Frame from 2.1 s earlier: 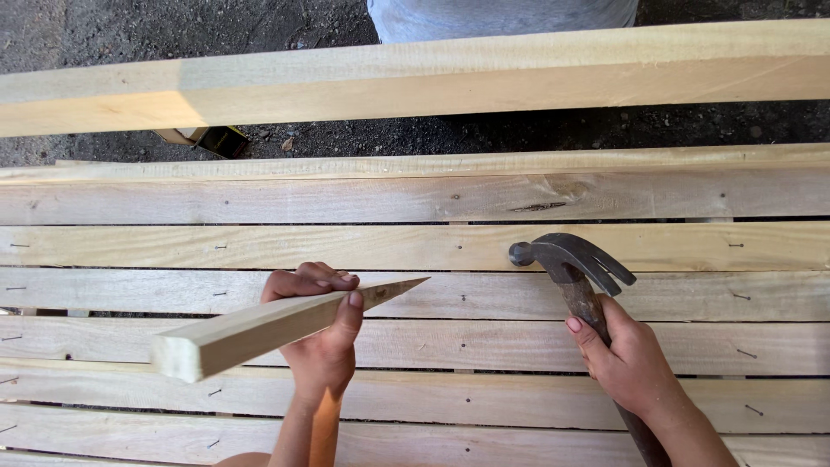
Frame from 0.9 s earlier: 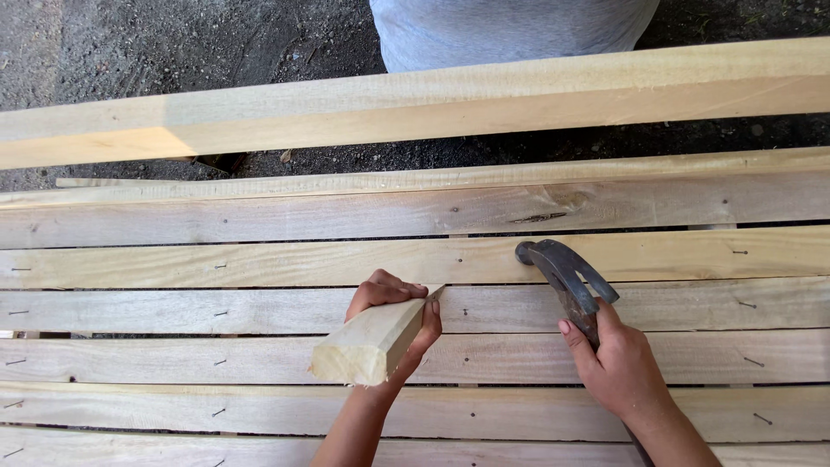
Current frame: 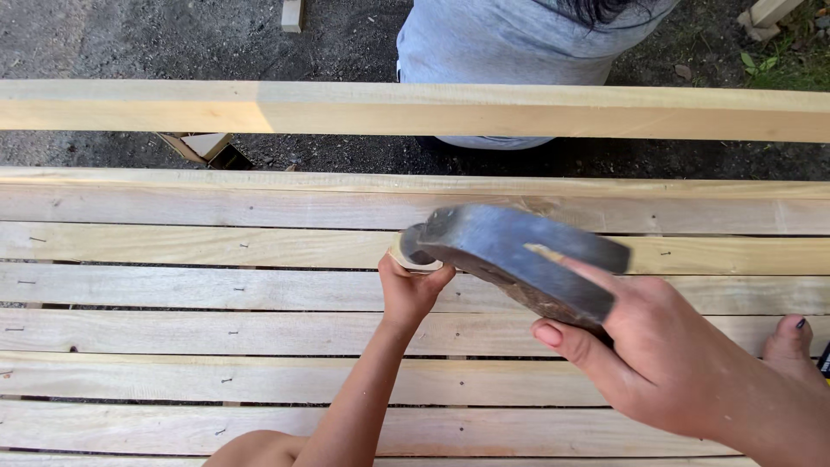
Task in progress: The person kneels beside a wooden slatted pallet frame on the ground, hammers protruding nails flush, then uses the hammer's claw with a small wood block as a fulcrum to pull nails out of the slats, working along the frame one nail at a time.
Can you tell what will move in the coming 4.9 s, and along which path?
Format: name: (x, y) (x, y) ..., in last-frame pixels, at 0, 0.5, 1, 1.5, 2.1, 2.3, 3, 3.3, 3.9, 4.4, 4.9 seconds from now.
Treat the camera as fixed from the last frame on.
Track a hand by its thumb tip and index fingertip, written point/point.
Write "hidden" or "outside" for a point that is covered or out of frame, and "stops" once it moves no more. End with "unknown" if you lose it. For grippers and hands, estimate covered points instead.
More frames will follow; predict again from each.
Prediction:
claw hammer with dark wooden handle: (564, 305) (554, 324) (525, 333) (567, 320) (492, 344) (555, 326) (549, 320) (546, 320) (589, 324) (575, 358) (583, 374)
tapered wooden wedge: (409, 257) (359, 283) (374, 294) (370, 287) (358, 300) (358, 291) (352, 310) (260, 311) (447, 293) (471, 316) (499, 311)
left hand: (452, 260)/(437, 248) (409, 281)/(390, 279) (414, 296)/(397, 291) (413, 291)/(400, 289) (402, 296)/(385, 297) (402, 296)/(384, 295) (413, 309)/(391, 306) (361, 301)/(338, 299) (487, 298)/(470, 296) (503, 302)/(484, 305) (522, 307)/(500, 305)
right hand: (551, 334)/(554, 299) (539, 325)/(546, 339) (511, 343)/(512, 350) (550, 320)/(544, 327) (490, 355)/(484, 365) (541, 330)/(539, 337) (534, 329)/(549, 312) (534, 327)/(547, 309) (572, 334)/(584, 316) (551, 376)/(556, 371) (559, 390)/(556, 386)

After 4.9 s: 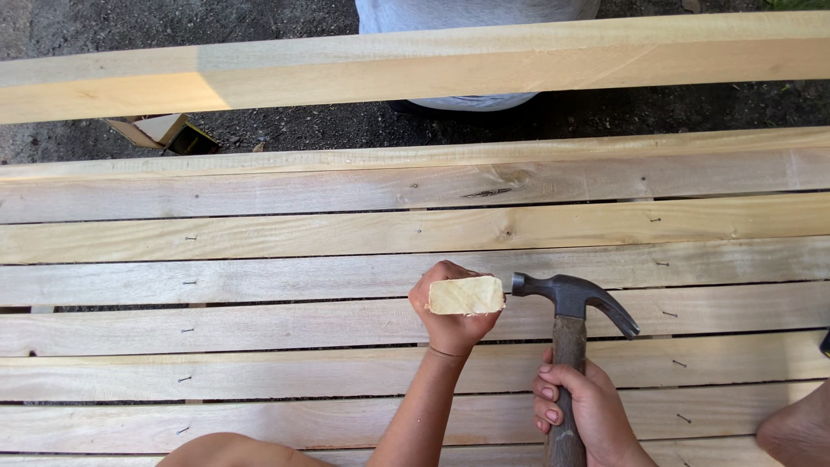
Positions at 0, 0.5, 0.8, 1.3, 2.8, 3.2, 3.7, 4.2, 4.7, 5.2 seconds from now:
claw hammer with dark wooden handle: (568, 350) (599, 337) (608, 290) (538, 287) (570, 259) (568, 276) (552, 261) (490, 268) (509, 260) (539, 271)
tapered wooden wedge: (464, 294) (545, 308) (538, 308) (389, 353) stops
left hand: (498, 285)/(473, 285) (540, 280)/(517, 293) (544, 310)/(511, 287) (372, 288)/(358, 264) (384, 280)/(382, 247) (371, 280)/(348, 241) (404, 302)/(348, 238) (424, 307)/(372, 235) (410, 278)/(379, 233) (408, 273)/(379, 231)
right hand: (543, 367)/(540, 363) (579, 337)/(577, 336) (586, 334)/(585, 316) (525, 304)/(537, 289) (530, 278)/(515, 264) (548, 280)/(535, 264) (546, 287)/(558, 276) (486, 288)/(503, 275) (501, 286)/(518, 271) (518, 296)/(531, 280)

